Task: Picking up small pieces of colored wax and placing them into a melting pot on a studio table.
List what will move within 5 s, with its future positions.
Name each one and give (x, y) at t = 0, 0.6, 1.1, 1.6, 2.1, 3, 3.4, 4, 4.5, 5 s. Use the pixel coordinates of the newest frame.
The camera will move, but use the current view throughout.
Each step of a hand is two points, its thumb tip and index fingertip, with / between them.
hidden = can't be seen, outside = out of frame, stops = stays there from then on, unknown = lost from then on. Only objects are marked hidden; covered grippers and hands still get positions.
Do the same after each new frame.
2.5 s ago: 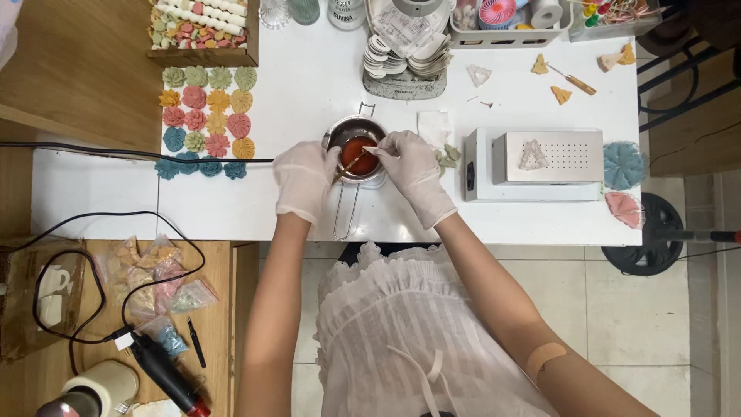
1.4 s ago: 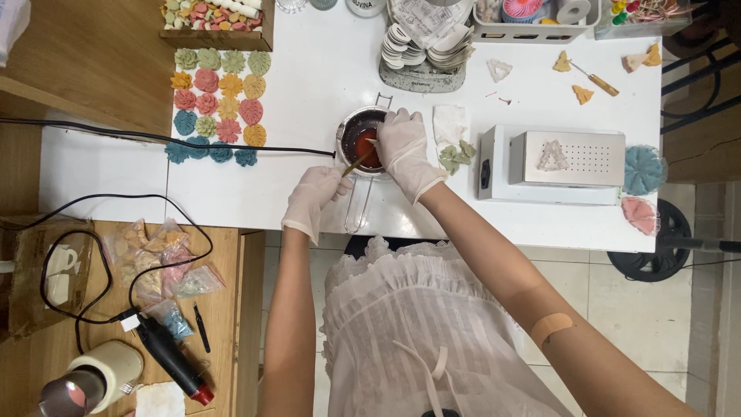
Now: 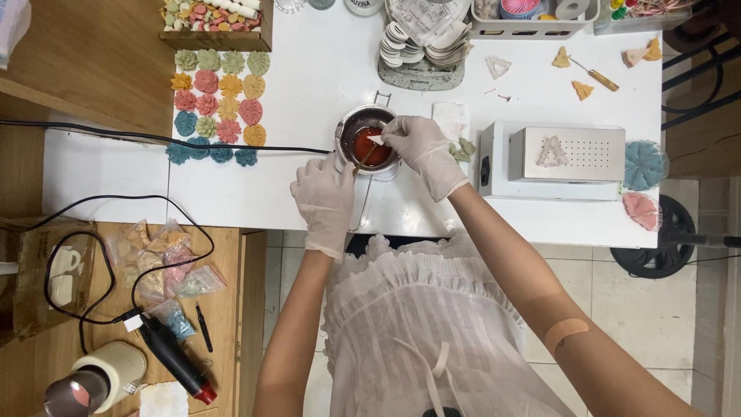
left hand: (351, 168)/(334, 156) (373, 151)/(370, 149) (368, 145)/(360, 145) (325, 112)/(353, 115) (343, 107)/(352, 114) (444, 177)/(428, 168) (471, 83)/(444, 71) (379, 158)/(355, 171) (397, 165)/(374, 181) (398, 187)/(373, 192)
right hand: (385, 137)/(387, 137) (389, 141)/(396, 133) (438, 118)/(442, 117) (434, 107)/(448, 97) (339, 201)/(350, 197) (662, 84)/(661, 83) (579, 83)/(581, 80) (478, 123)/(476, 125) (479, 126)/(485, 119) (590, 79)/(591, 74)

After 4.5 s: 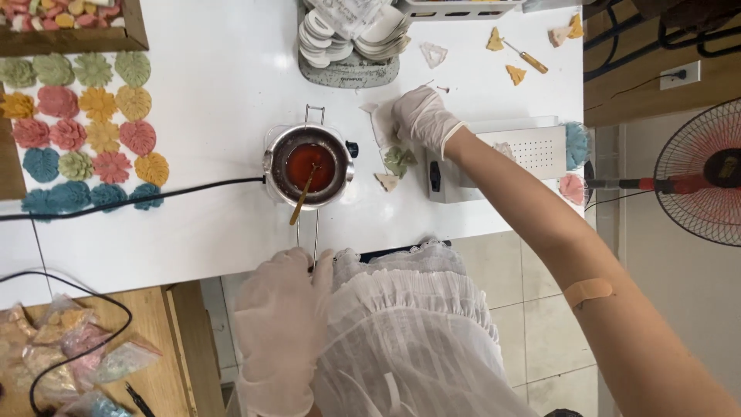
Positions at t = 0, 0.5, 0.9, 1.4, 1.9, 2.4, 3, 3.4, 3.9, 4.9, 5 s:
layered pink, cream and green wax piece: (558, 36) (558, 36) (558, 36) (552, 47) (542, 65) (527, 92) (253, 277) (156, 245) (166, 214) (216, 214) (215, 212)
left hand: (329, 257)/(304, 275) (333, 260)/(304, 261) (363, 250)/(331, 245) (341, 265)/(312, 263) (339, 261)/(312, 255) (387, 183)/(393, 174) (236, 260)/(253, 233) (132, 227)/(156, 193) (136, 196)/(171, 164) (187, 191)/(218, 164) (187, 188)/(216, 160)
right hand: (406, 130)/(411, 122) (512, 69)/(513, 62) (496, 94)/(506, 83) (543, 93)/(537, 46) (529, 81)/(532, 55) (497, 130)/(497, 119) (324, 217)/(323, 207) (388, 190)/(389, 181) (355, 189)/(365, 180) (329, 122)/(331, 103) (327, 117)/(333, 103)

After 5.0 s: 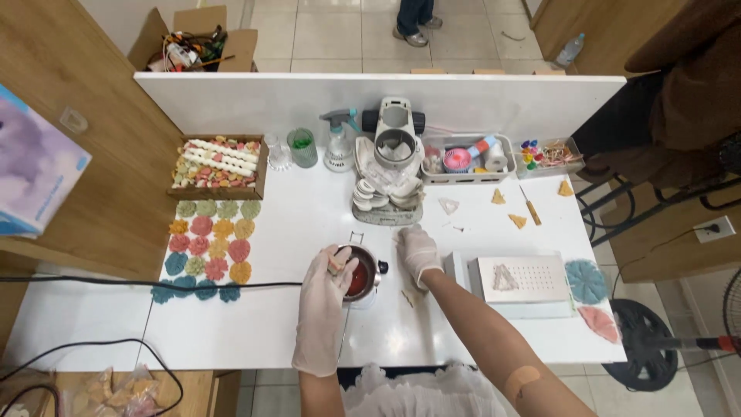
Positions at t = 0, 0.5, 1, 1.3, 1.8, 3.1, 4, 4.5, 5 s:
small white wax piece: hidden (401, 219) hidden hidden hidden (431, 288) (418, 276) (393, 270) (408, 274)
layered pink, cream and green wax piece: (336, 265) (337, 269) (336, 277) (345, 279) (345, 279) hidden (379, 279) (360, 265) (359, 285)
left hand: (320, 255)/(335, 246) (354, 256)/(355, 262) (359, 265)/(359, 259) (366, 269)/(366, 266) (363, 273)/(364, 273) (391, 251)/(386, 249) (383, 267)/(388, 260) (357, 256)/(367, 257) (348, 271)/(373, 279)
right hand: (398, 245)/(402, 236) (402, 220)/(403, 220) (370, 263)/(367, 262) (373, 268)/(373, 268) (375, 276)/(377, 279) (438, 292)/(438, 298) (425, 283)/(424, 286) (402, 276)/(403, 277) (416, 279)/(415, 278)

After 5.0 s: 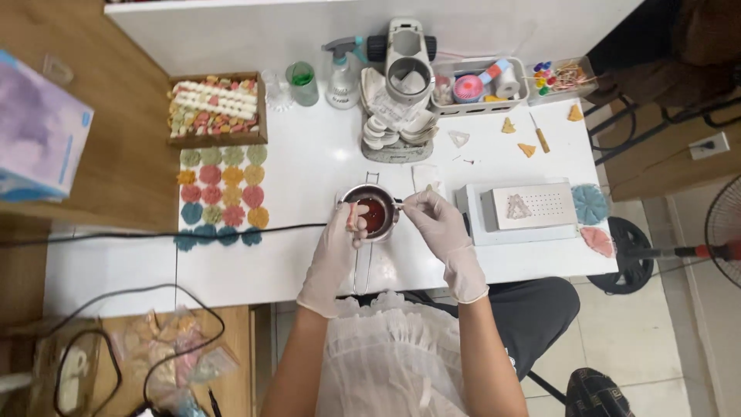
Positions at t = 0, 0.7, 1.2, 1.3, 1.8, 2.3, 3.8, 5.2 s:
small white wax piece: (399, 205) (394, 216) (398, 217) (399, 213) (384, 188) (370, 167) hidden (389, 197)
layered pink, cream and green wax piece: (352, 218) (355, 224) (370, 223) (373, 223) (358, 190) (357, 183) (373, 188) (365, 204)
left hand: (341, 205)/(365, 211) (346, 208)/(363, 212) (358, 206)/(375, 209) (361, 205)/(380, 209) (348, 176)/(366, 190) (349, 169)/(361, 185) (364, 163)/(373, 171) (355, 190)/(370, 196)
right hand: (407, 210)/(406, 209) (402, 220)/(402, 219) (406, 217)/(404, 218) (407, 217)/(406, 216) (387, 193)/(389, 195) (370, 177)/(375, 164) (381, 257)/(389, 250) (393, 206)/(396, 198)

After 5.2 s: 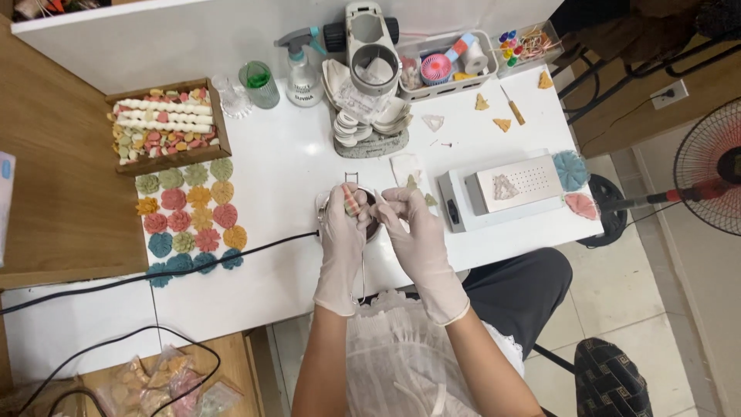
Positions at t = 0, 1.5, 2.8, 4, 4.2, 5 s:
layered pink, cream and green wax piece: (351, 200) (343, 203) (336, 207) (341, 210) (343, 210) (344, 215)
left hand: (337, 188)/(354, 191) (323, 185)/(341, 195) (318, 191)/(334, 199) (324, 187)/(339, 205) (325, 187)/(340, 206) (330, 194)/(342, 212)
right hand: (384, 206)/(385, 195) (352, 212)/(353, 206) (345, 213)/(351, 211) (350, 214)/(357, 217) (350, 216)/(357, 220) (349, 219)/(354, 226)

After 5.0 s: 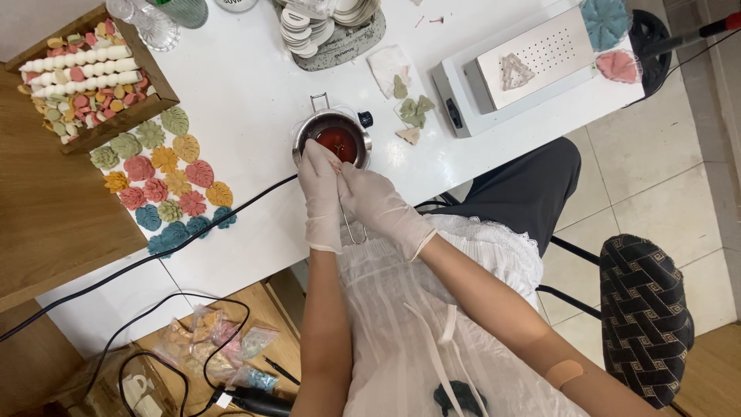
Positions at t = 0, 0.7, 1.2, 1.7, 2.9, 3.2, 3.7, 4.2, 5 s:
layered pink, cream and green wax piece: (336, 166) (334, 155) (336, 165) (333, 160) (317, 157) (326, 155) (325, 159) (327, 159) (333, 152)
left hand: (312, 143)/(333, 161) (305, 135)/(332, 152) (306, 140)/(333, 157) (305, 142)/(333, 157) (295, 141)/(319, 148) (299, 138)/(332, 149) (297, 136)/(325, 143) (298, 136)/(332, 150) (315, 140)/(334, 147)
right hand: (340, 177)/(349, 181) (342, 171)/(351, 171) (340, 176)/(349, 173) (341, 169)/(349, 173) (350, 165)/(356, 163) (341, 171)/(351, 171) (342, 169)/(350, 173) (346, 170)/(352, 172) (344, 161)/(351, 165)

